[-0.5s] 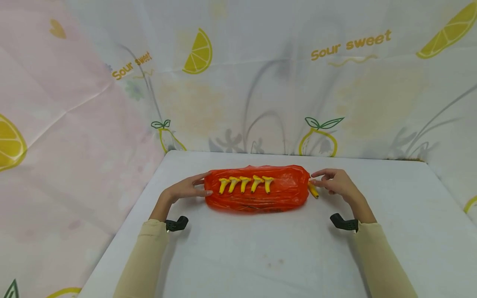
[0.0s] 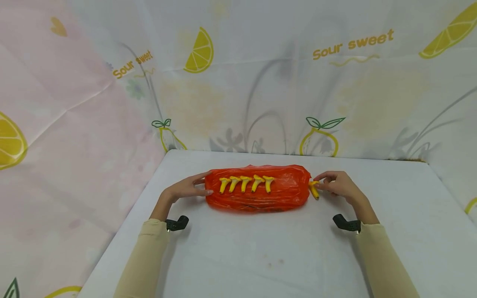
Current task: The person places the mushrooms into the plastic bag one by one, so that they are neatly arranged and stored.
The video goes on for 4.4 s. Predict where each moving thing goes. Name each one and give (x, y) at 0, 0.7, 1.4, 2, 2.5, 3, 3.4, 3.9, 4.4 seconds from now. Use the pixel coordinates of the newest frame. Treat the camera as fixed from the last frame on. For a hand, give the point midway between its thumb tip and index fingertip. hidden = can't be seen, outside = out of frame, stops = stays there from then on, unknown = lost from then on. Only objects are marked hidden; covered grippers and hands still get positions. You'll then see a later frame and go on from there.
small yellow mushroom: (314, 189) (319, 182) (309, 171) (296, 167) (285, 168) (279, 173) (277, 178) (278, 181) (277, 182)
right hand: (312, 183) (319, 178) (310, 166) (297, 163) (286, 164) (279, 169) (277, 173) (277, 177) (276, 178)

